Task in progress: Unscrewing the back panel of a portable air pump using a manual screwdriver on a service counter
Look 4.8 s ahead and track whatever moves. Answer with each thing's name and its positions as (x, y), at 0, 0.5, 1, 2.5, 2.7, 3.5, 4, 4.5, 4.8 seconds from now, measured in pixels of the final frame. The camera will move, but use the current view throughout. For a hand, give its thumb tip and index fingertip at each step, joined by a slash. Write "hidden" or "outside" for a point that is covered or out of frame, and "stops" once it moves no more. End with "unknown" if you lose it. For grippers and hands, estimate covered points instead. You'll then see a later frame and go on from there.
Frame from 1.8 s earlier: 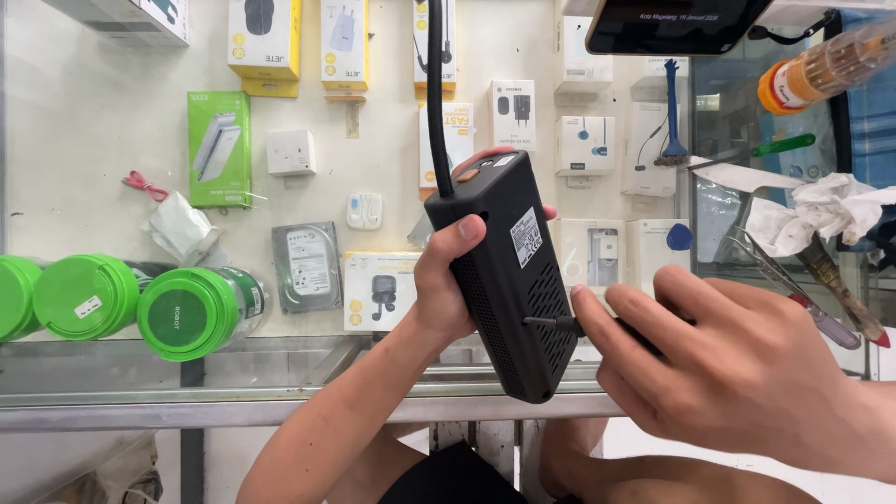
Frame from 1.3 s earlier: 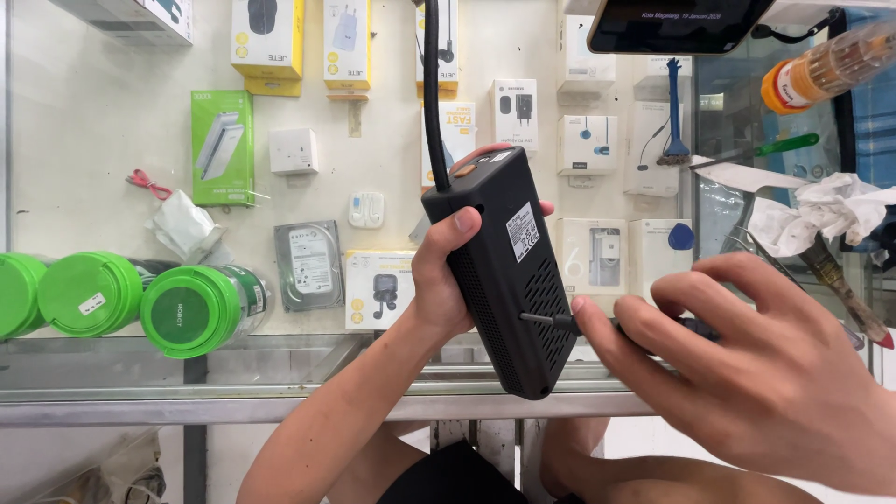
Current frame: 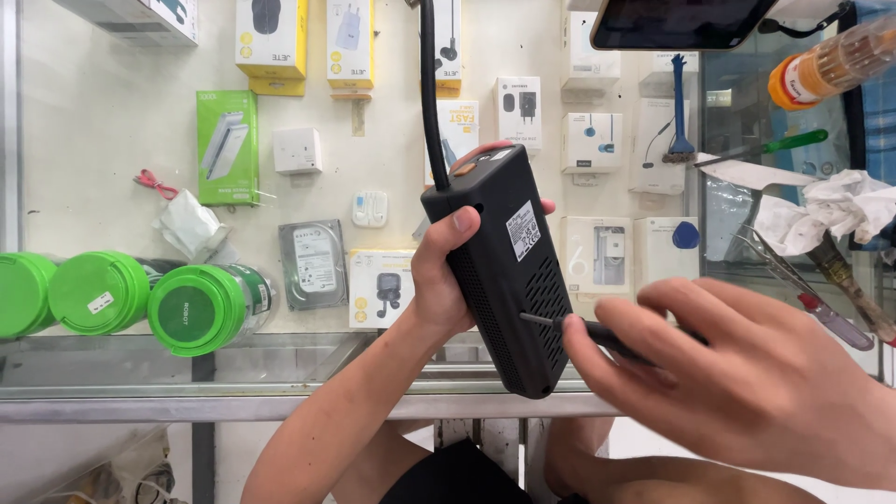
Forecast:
black portable air pump with hose: (504, 269) (500, 262) (501, 252) (496, 236) (493, 234) (484, 227) (479, 225) (474, 223) (466, 221)
black-handled screwdriver: (613, 335) (662, 347) (647, 372) (613, 333) (610, 324) (612, 311) (616, 307) (597, 297) (626, 285)
left hand: (473, 215)/(506, 153) (450, 232)/(527, 143) (425, 229)/(511, 130) (444, 239)/(476, 121) (441, 236)/(470, 119) (433, 222)/(463, 111) (427, 217)/(457, 109) (424, 219)/(451, 108) (411, 207)/(444, 104)
right hand: (618, 342)/(585, 336) (658, 359)/(650, 316) (643, 389)/(642, 357) (596, 347)/(635, 356) (604, 339)/(630, 344) (590, 322)/(643, 325) (630, 316)/(610, 291) (639, 310)/(637, 325) (649, 286)/(601, 263)

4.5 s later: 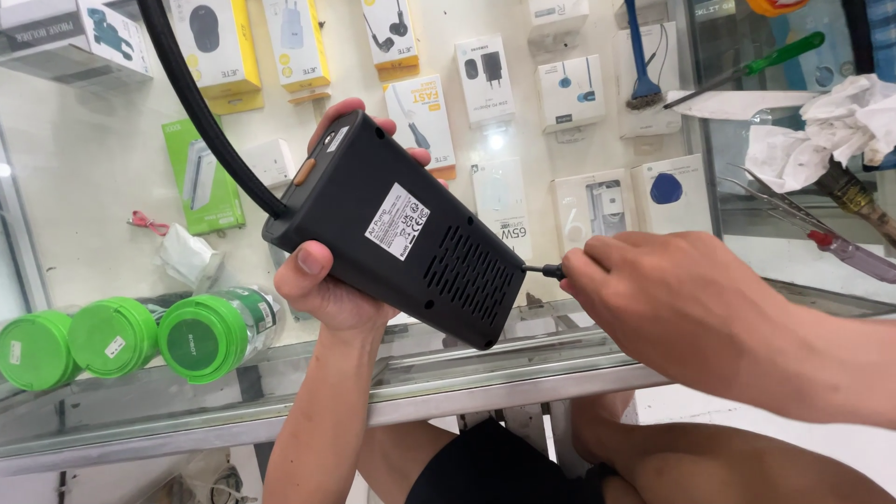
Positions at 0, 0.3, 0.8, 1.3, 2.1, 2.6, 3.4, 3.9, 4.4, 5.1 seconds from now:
black portable air pump with hose: (396, 232) (388, 231) (395, 233) (391, 233) (396, 230) (405, 238) (411, 238) (415, 235) stops
black-handled screwdriver: (574, 274) (593, 262) (571, 273) (593, 273) (582, 273) (590, 303) (615, 307) (619, 282) (613, 61) (607, 61)
left hand: (322, 247)/(354, 108) (308, 235)/(345, 106) (324, 245)/(360, 108) (325, 236)/(360, 109) (325, 232)/(362, 109) (334, 241)/(378, 114) (337, 229)/(386, 114) (328, 219)/(384, 113) (324, 205)/(382, 112) (324, 212)/(380, 117)
right hand: (621, 281)/(619, 300) (618, 259)/(564, 242) (564, 286)/(617, 297) (554, 293)/(580, 245) (581, 268)/(631, 291) (594, 296)/(631, 330) (634, 313)/(586, 314) (642, 271)/(594, 256) (581, 55)/outside (552, 67)/outside

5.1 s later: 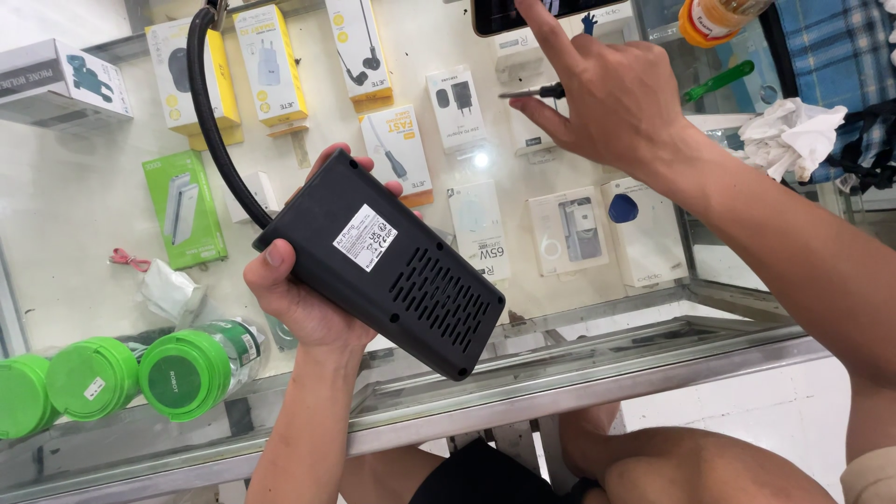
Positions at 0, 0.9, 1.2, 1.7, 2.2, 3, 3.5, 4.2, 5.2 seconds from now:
black portable air pump with hose: (379, 263) (382, 262) (381, 260) (378, 262) (380, 264) (368, 258) (370, 259) (367, 267) (356, 256)
black-handled screwdriver: (557, 91) (572, 179) (560, 87) (561, 138) (571, 265) (580, 340) (551, 361) (545, 340) (534, 324)
left hand: (285, 248)/(340, 155) (285, 248)/(340, 154) (282, 245)/(340, 150) (282, 247)/(340, 152) (287, 254)/(341, 153) (275, 278)/(314, 155) (285, 297)/(297, 165) (297, 330)/(283, 185) (273, 312)/(257, 178)
right hand: (508, 98)/outside (551, 140)/(532, 105) (528, 58)/outside (529, 112)/(525, 50) (573, 282)/(561, 265) (583, 357)/(578, 333) (556, 381)/(564, 361) (541, 364)/(557, 345) (542, 351)/(576, 344)

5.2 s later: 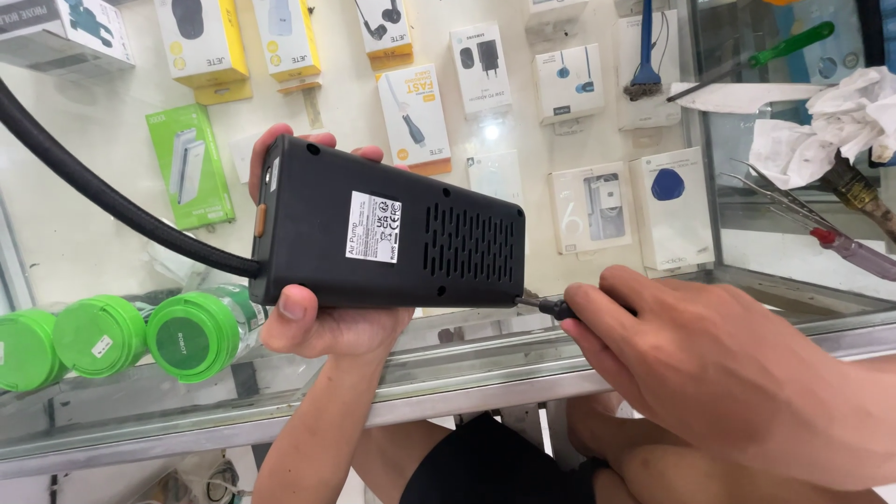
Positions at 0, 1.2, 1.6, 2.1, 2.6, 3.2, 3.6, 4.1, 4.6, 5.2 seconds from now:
black portable air pump with hose: (385, 228) (361, 226) (349, 221) (346, 222) (344, 221) (347, 218) (349, 221) (353, 220) stops
black-handled screwdriver: (567, 309) (564, 300) (578, 307) (544, 302) (538, 310) (548, 308) (531, 311) (552, 310) (544, 306) (538, 305)
left hand: (296, 287)/(276, 137) (278, 266)/(267, 124) (265, 250)/(269, 123) (269, 235)/(273, 134) (272, 231)/(278, 138) (268, 227)/(285, 135) (265, 225)/(288, 135) (259, 220)/(288, 124) (253, 221)/(284, 123) (252, 216)/(287, 123)
right hand: (575, 338)/(611, 332) (557, 315)/(622, 300) (546, 323)/(540, 302) (562, 296)/(562, 278) (542, 321)/(564, 289) (527, 306)/(527, 306) (517, 315)/(560, 299) (541, 325)/(619, 323) (534, 314)/(605, 314) (524, 323)/(590, 296)

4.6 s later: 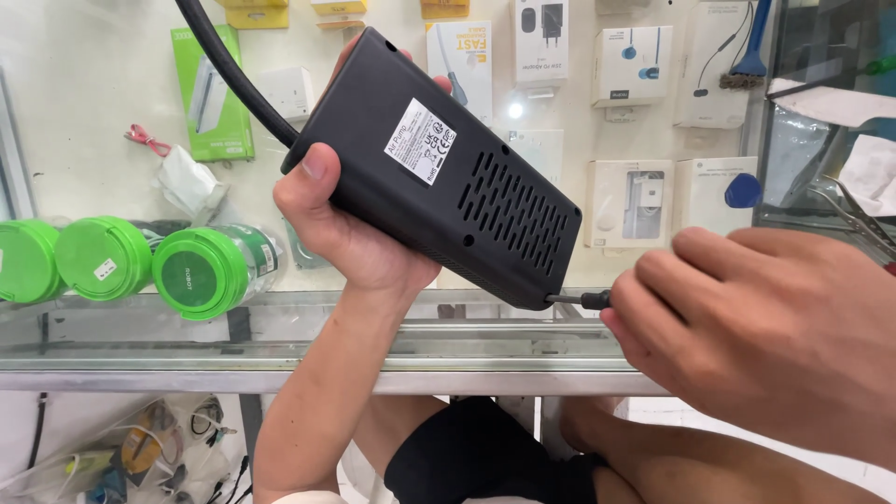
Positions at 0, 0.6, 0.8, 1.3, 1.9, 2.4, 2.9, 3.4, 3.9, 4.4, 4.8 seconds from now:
black portable air pump with hose: (433, 172) (430, 171) (431, 170) (430, 171) (429, 171) (459, 179) (485, 189) (541, 187) (531, 189) (524, 192) (519, 193)
black-handled screwdriver: (612, 300) (610, 299) (658, 309) (629, 303) (652, 275) (603, 238) (610, 246) (759, 145) (723, 128) (723, 131) (740, 129)
left hand: (321, 155)/(364, 47) (319, 148)/(366, 48) (319, 150)/(373, 51) (322, 149)/(375, 54) (328, 125)/(394, 61) (401, 115)/(430, 100) (505, 135)/(440, 97) (640, 157)/(552, 43) (600, 174)/(535, 34) (600, 175)/(528, 38) (594, 177)/(535, 42)
right hand: (600, 307)/(680, 320) (591, 315)/(670, 298) (606, 314)/(608, 317) (620, 302)/(609, 308) (657, 259)/(671, 255) (531, 282)/(520, 177) (543, 278)/(515, 209) (625, 160)/(607, 128) (611, 142)/(599, 89) (609, 143)/(593, 94) (599, 165)/(593, 89)

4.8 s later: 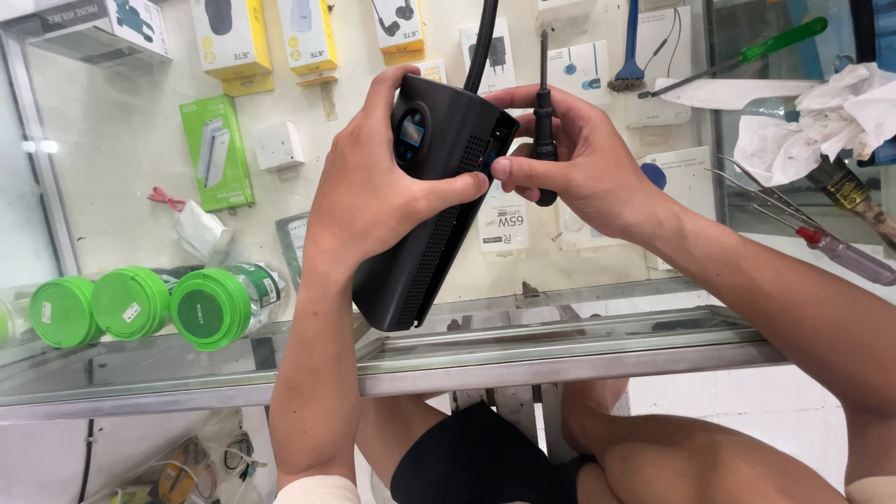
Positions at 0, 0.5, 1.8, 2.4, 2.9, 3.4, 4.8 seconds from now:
black portable air pump with hose: (430, 200) (413, 215) (379, 184) (265, 172) (230, 190) (212, 209) (394, 191)
black-handled screwdriver: (543, 126) (544, 131) (725, 144) (622, 270) (583, 296) stops
left hand: (480, 179)/(421, 78) (476, 197)/(399, 97) (445, 185)/(367, 41) (248, 154)/(256, 80) (174, 173)/(242, 76) (104, 189)/(256, 52) (486, 199)/(366, 26)
right hand: (491, 169)/(483, 108) (465, 181)/(471, 121) (693, 139)/(676, 115) (627, 278)/(590, 273) (565, 248)/(558, 225) (575, 165)/(583, 174) (411, 260)/(387, 263)

